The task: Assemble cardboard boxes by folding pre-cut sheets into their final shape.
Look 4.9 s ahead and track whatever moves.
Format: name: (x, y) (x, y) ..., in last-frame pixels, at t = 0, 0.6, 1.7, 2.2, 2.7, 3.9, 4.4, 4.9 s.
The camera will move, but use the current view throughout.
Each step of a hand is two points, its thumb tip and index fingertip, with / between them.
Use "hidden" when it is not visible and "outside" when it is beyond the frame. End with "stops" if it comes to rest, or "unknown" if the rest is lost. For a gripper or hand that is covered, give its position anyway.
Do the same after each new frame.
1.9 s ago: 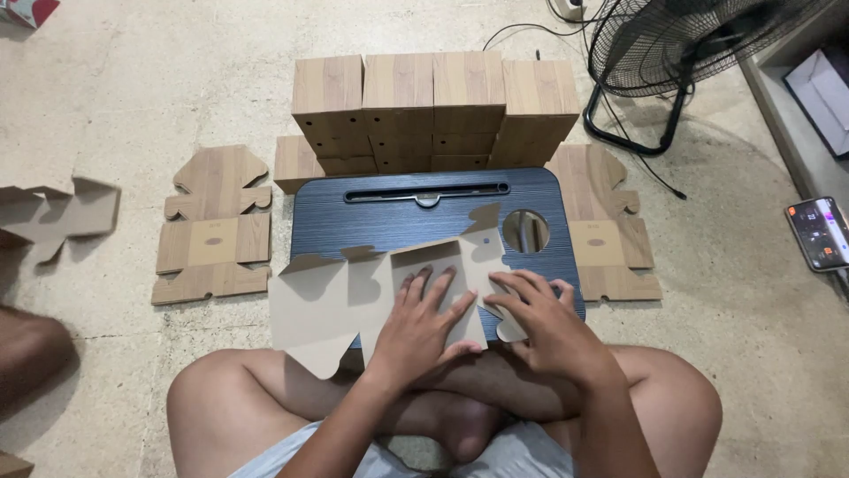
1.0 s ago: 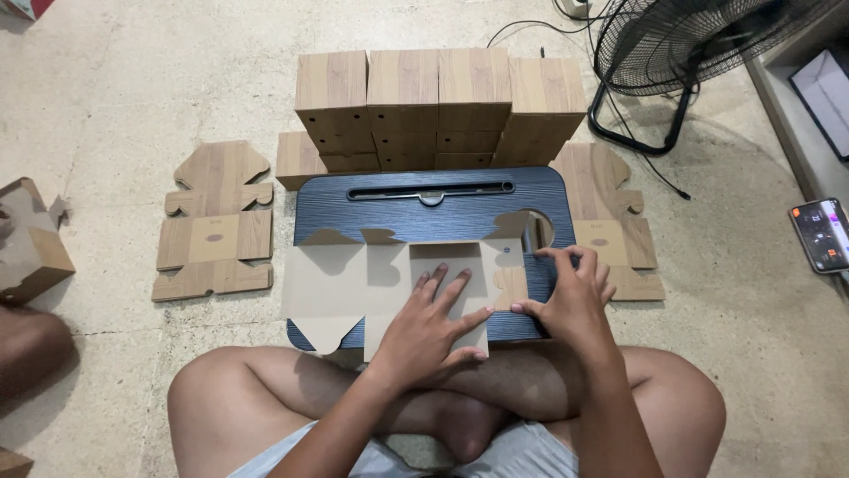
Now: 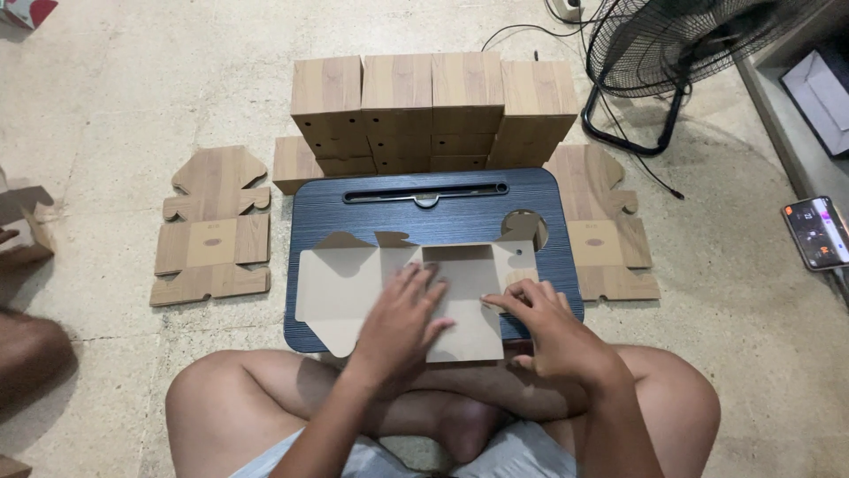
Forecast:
wood-patterned folding cardboard box: (414, 292) (427, 287) (426, 286) (428, 286) (425, 287) (455, 280) stops
left hand: (455, 320)/(447, 283) (419, 304)/(425, 270) (437, 312)/(424, 260) (443, 312)/(426, 258) (372, 304)/(384, 279) (426, 314)/(416, 274) stops
right hand: (519, 361)/(487, 303) (469, 310)/(500, 274) (483, 317)/(508, 288) (474, 316)/(500, 290) (484, 346)/(492, 329) (433, 323)/(461, 292) (440, 324)/(463, 292) (453, 319)/(462, 302)

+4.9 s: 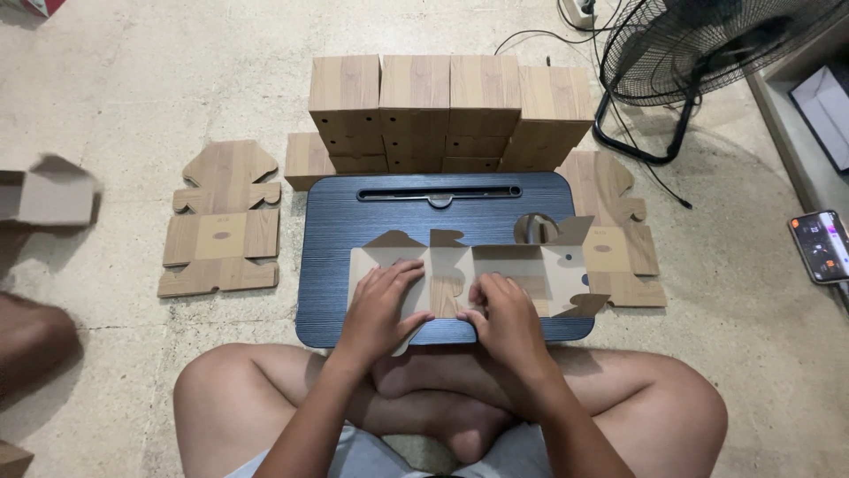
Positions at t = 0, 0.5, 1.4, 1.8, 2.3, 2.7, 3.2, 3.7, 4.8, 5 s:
wood-patterned folding cardboard box: (466, 276) (464, 280) (468, 280) (468, 280) (467, 280) (468, 279) (466, 279) (439, 277) (444, 264) (445, 262)
left hand: (433, 314)/(422, 268) (369, 301)/(378, 283) (375, 319)/(375, 276) (374, 322)/(373, 278) (370, 321)/(369, 277) (379, 320)/(375, 278) (377, 319)/(373, 277) (332, 292)/(347, 283) (472, 299)/(479, 291) (470, 294)/(479, 289)
right hand: (463, 317)/(473, 300) (408, 353)/(414, 308) (403, 327)/(415, 276) (406, 321)/(414, 279) (405, 320)/(414, 279) (395, 319)/(413, 279) (394, 318)/(411, 279) (485, 363)/(481, 328) (524, 309)/(517, 306) (515, 301)/(512, 296)

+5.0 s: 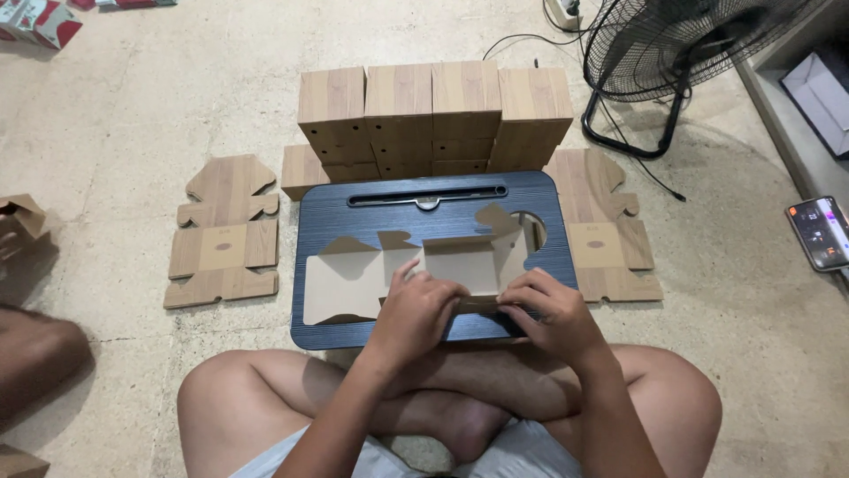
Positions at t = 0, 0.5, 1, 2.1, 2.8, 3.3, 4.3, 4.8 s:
wood-patterned folding cardboard box: (431, 270) (430, 267) (429, 270) (424, 275) (415, 281) (418, 280) (421, 268) (425, 261)
left hand: (458, 301)/(466, 295) (453, 299)/(461, 296) (451, 303)/(459, 304) (436, 318)/(448, 305) (398, 325)/(399, 322) (418, 321)/(417, 318) (441, 331)/(440, 317) (444, 316)/(450, 312)
right hand: (501, 305)/(497, 301) (493, 301)/(490, 297) (492, 302)/(491, 302) (486, 317)/(476, 317) (483, 315)/(468, 307) (487, 310)/(473, 306) (481, 310)/(472, 311) (477, 312)/(471, 310)

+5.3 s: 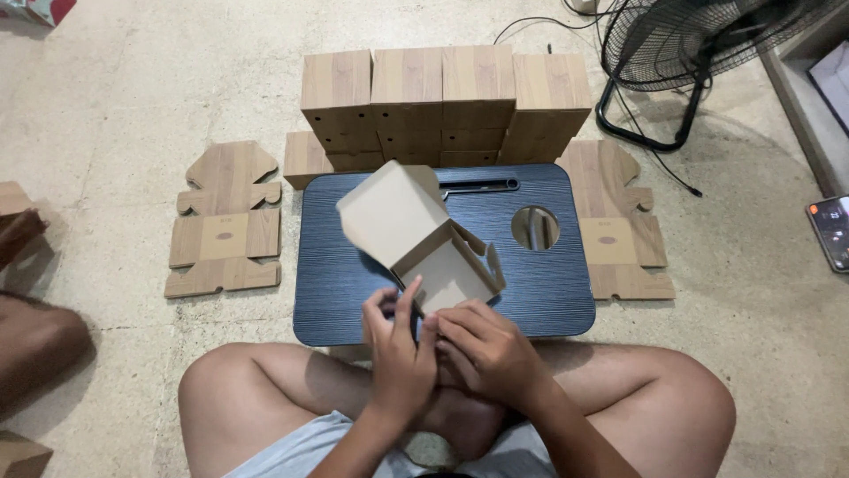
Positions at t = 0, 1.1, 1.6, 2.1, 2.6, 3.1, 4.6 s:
wood-patterned folding cardboard box: (422, 242) (488, 261) (489, 263) (489, 264) (484, 265) stops
left hand: (429, 316)/(418, 280) (437, 306)/(443, 297) (440, 300)/(445, 299) (441, 303)/(444, 300) (442, 305)/(444, 303) (442, 305)/(445, 302) (428, 309)/(426, 310)
right hand: (437, 338)/(432, 321) (470, 304)/(466, 304) (476, 304)/(479, 303) (470, 304)/(476, 305) (471, 303)/(474, 307) (459, 303)/(461, 313) (469, 309)/(465, 318)

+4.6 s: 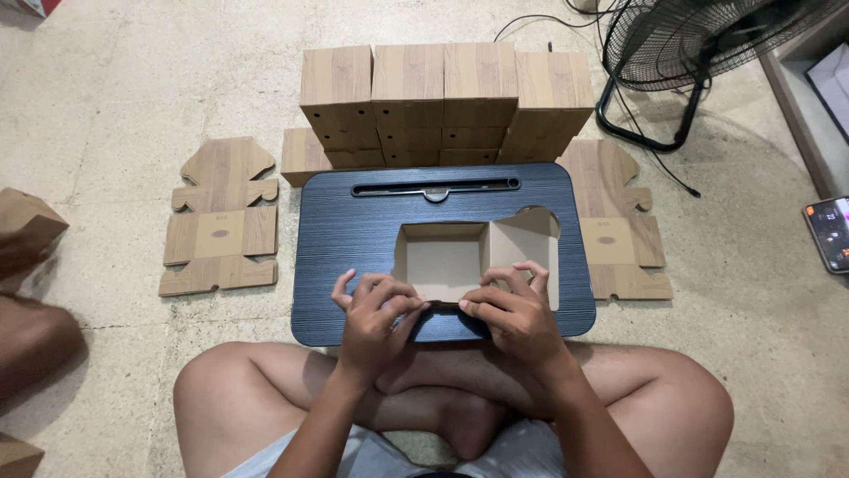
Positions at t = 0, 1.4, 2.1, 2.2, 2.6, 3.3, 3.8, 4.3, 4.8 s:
wood-patterned folding cardboard box: (478, 260) (455, 304) (467, 337) (466, 337) (471, 345) (443, 321) (465, 306) (463, 316) (464, 316)
left hand: (426, 302)/(423, 303) (426, 353)/(388, 246) (440, 395)/(442, 279) (439, 395)/(443, 280) (443, 401)/(458, 290) (394, 273)/(420, 287) (460, 341)/(416, 248) (438, 336)/(430, 257) (439, 333)/(430, 255)
right hand: (466, 303)/(463, 312) (514, 321)/(528, 300) (501, 358)/(494, 338) (501, 358)/(494, 338) (502, 361)/(488, 347) (493, 411)/(475, 284) (478, 328)/(481, 251) (497, 334)/(482, 264) (489, 336)/(489, 249)

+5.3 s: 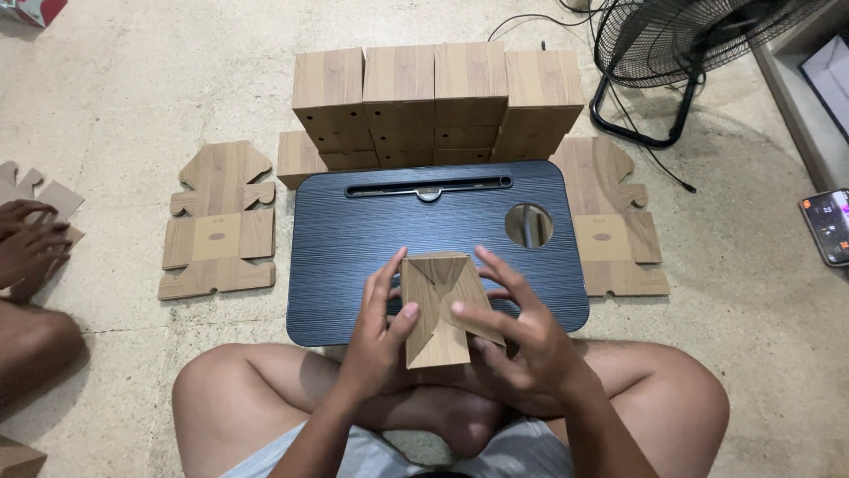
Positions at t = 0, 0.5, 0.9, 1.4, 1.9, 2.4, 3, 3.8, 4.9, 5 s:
wood-patterned folding cardboard box: (444, 309) (453, 304) (460, 306) (454, 307) (444, 310) (446, 321) (442, 325) (434, 317) (375, 237) (302, 169)
left hand: (413, 305)/(404, 253) (422, 305)/(410, 259) (427, 305)/(417, 264) (420, 303)/(417, 266) (399, 295)/(432, 273) (443, 344)/(406, 259) (417, 341)/(404, 262) (422, 347)/(394, 269) (417, 284)/(332, 240) (353, 204)/(267, 180)
right hand: (481, 336)/(456, 310) (490, 322)/(477, 307) (492, 319)/(479, 307) (524, 342)/(489, 262) (482, 369)/(471, 270) (481, 344)/(471, 262) (486, 341)/(469, 266) (481, 365)/(473, 260) (457, 351)/(489, 260) (475, 340)/(497, 267)

